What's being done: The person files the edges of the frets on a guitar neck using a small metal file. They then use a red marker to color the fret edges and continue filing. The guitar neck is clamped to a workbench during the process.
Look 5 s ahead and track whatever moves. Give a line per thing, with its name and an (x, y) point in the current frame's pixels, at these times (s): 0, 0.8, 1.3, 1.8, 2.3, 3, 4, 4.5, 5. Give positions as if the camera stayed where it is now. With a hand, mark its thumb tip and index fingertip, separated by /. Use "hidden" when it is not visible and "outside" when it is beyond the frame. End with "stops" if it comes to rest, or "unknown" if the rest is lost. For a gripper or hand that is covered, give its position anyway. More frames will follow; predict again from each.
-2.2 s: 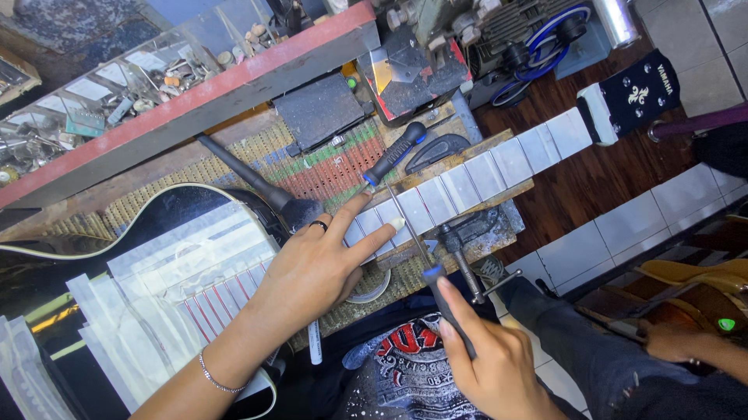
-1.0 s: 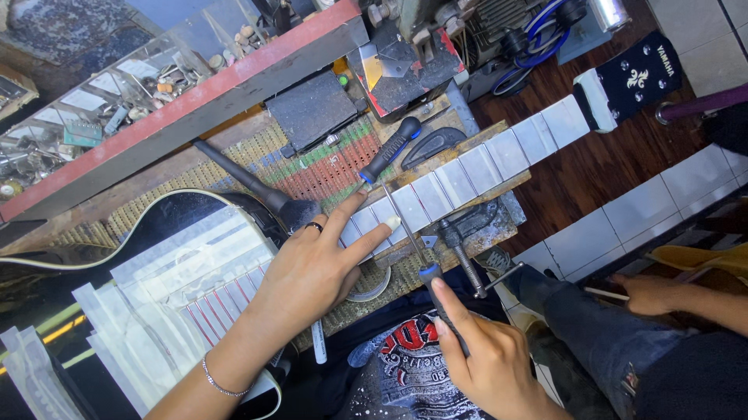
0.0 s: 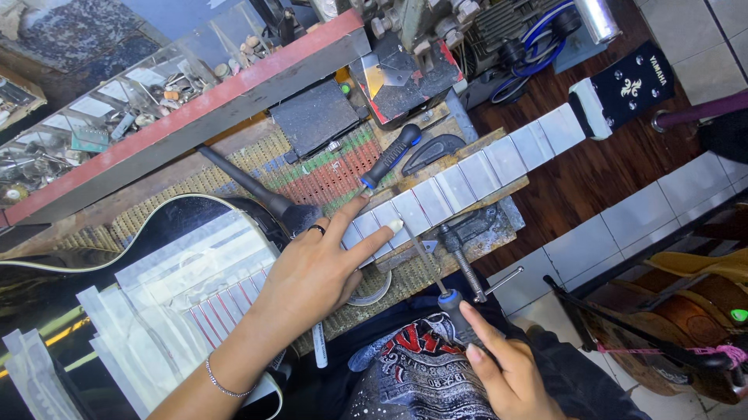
small metal file with black and blue handle: (450, 301) (443, 303) (442, 294) (451, 311) (446, 300) (460, 300) (444, 277) stops
left hand: (352, 268)/(385, 229) (350, 272)/(379, 227) (353, 271)/(381, 231) (360, 258)/(391, 241) (355, 265)/(388, 241) (353, 266)/(389, 237) (356, 261)/(394, 246) stops
right hand: (470, 348)/(462, 303) (453, 360)/(447, 310) (454, 342)/(450, 307) (463, 360)/(462, 322) (463, 352)/(458, 310) (489, 350)/(475, 300) (471, 323)/(458, 275) (471, 324)/(457, 282) (475, 316)/(458, 270)

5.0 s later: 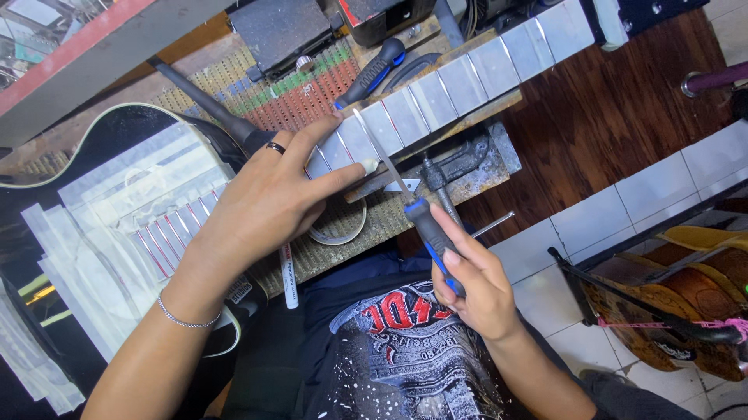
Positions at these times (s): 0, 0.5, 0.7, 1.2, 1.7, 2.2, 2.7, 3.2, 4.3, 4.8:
small metal file with black and blue handle: (417, 210) (417, 213) (423, 227) (430, 228) (410, 213) (412, 219) (420, 248) (412, 227) (433, 232) (424, 248)
right hand: (448, 254)/(436, 207) (450, 257)/(438, 212) (458, 270)/(441, 224) (459, 276)/(449, 228) (432, 267)/(426, 216) (427, 273)/(426, 223) (432, 297)/(428, 260) (425, 276)/(421, 235) (452, 286)/(447, 237) (438, 297)/(435, 257)

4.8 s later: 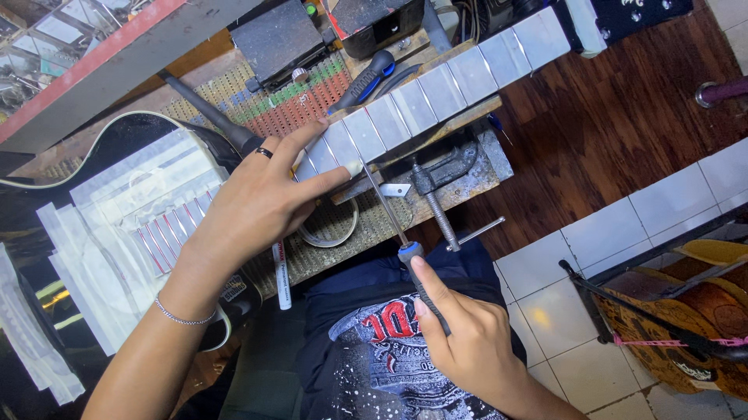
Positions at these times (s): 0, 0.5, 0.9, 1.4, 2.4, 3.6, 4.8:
small metal file with black and blue handle: (410, 252) (405, 246) (420, 231) (396, 209) (423, 226) (419, 194) (438, 221)
left hand: (312, 189)/(344, 170) (311, 188)/(343, 171) (306, 191)/(345, 169) (309, 184)/(345, 167) (303, 178)/(367, 160) (303, 174)/(367, 157) (308, 172)/(366, 155)
right hand: (423, 301)/(420, 261) (417, 300)/(414, 253) (441, 282)/(436, 233) (415, 260)/(409, 212) (437, 276)/(435, 226) (452, 241)/(441, 193) (470, 264)/(458, 218)

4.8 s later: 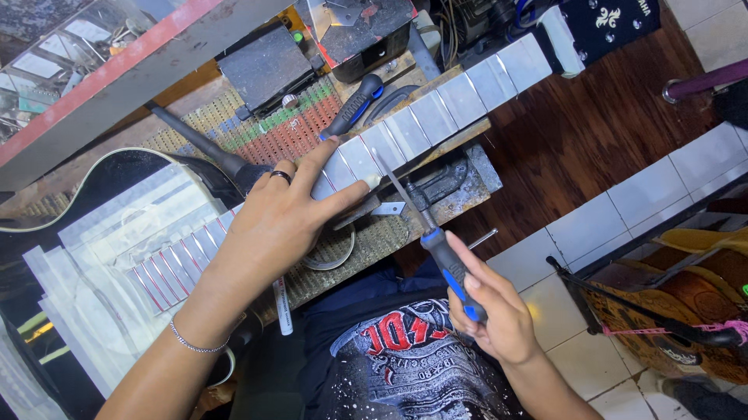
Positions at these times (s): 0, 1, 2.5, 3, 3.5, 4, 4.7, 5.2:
small metal file with black and blue handle: (434, 239) (440, 240) (416, 237) (431, 259) (431, 253) (432, 263) (435, 223) (425, 247)
right hand: (469, 281)/(453, 235) (474, 283)/(461, 237) (431, 287)/(425, 244) (447, 309)/(443, 267) (448, 304)/(444, 261) (448, 313)/(443, 272) (449, 278)/(451, 234) (440, 291)/(436, 257)

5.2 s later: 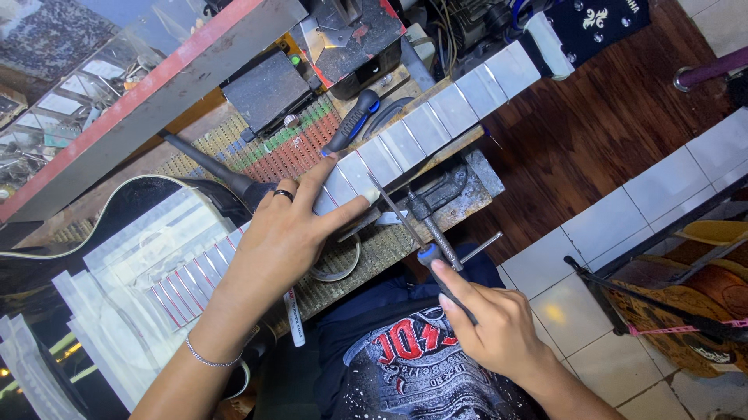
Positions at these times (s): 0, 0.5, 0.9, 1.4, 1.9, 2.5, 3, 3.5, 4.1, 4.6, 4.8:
small metal file with black and blue handle: (429, 254) (418, 216) (434, 263) (424, 245) (412, 220) (423, 248) (423, 249) (435, 263) (433, 258) (430, 250) (412, 232)
left hand: (306, 217)/(361, 196) (312, 216)/(360, 194) (304, 217)/(363, 196) (312, 213)/(360, 190) (318, 216)/(351, 184) (306, 216)/(361, 192) (316, 214)/(354, 191) (301, 218)/(364, 197) (304, 220)/(364, 196) (306, 218)/(353, 184) (309, 219)/(354, 185)
right hand: (446, 298)/(440, 263) (443, 267)/(438, 221) (462, 310)/(451, 265) (457, 287)/(444, 241) (451, 259)/(429, 217) (446, 298)/(438, 249) (449, 293)/(440, 248) (455, 314)/(449, 267) (457, 306)/(447, 260) (454, 300)/(443, 253) (433, 283)/(424, 236)

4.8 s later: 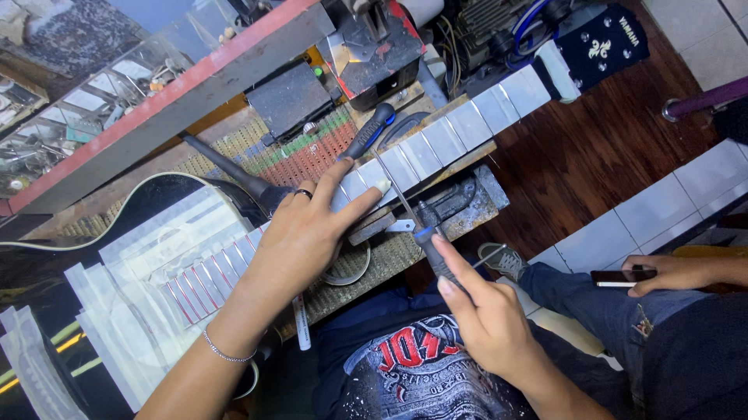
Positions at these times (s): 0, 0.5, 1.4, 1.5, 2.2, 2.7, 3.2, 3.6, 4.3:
small metal file with black and blue handle: (427, 236) (434, 255) (437, 261) (438, 257) (439, 238) (448, 263) (453, 258) (466, 239) (439, 298)
left hand: (328, 219)/(373, 188) (329, 219)/(367, 185) (328, 225)/(371, 187) (329, 226)/(371, 188) (335, 218)/(371, 185) (327, 215)/(371, 186) (334, 214)/(377, 186) (333, 213)/(371, 180) (332, 223)/(357, 171)
right hand: (446, 285)/(438, 240) (453, 307)/(445, 261) (457, 312)/(449, 263) (454, 305)/(446, 257) (465, 288)/(456, 239) (469, 307)/(460, 259) (482, 298)/(471, 253) (489, 282)/(485, 236) (448, 329)/(454, 299)

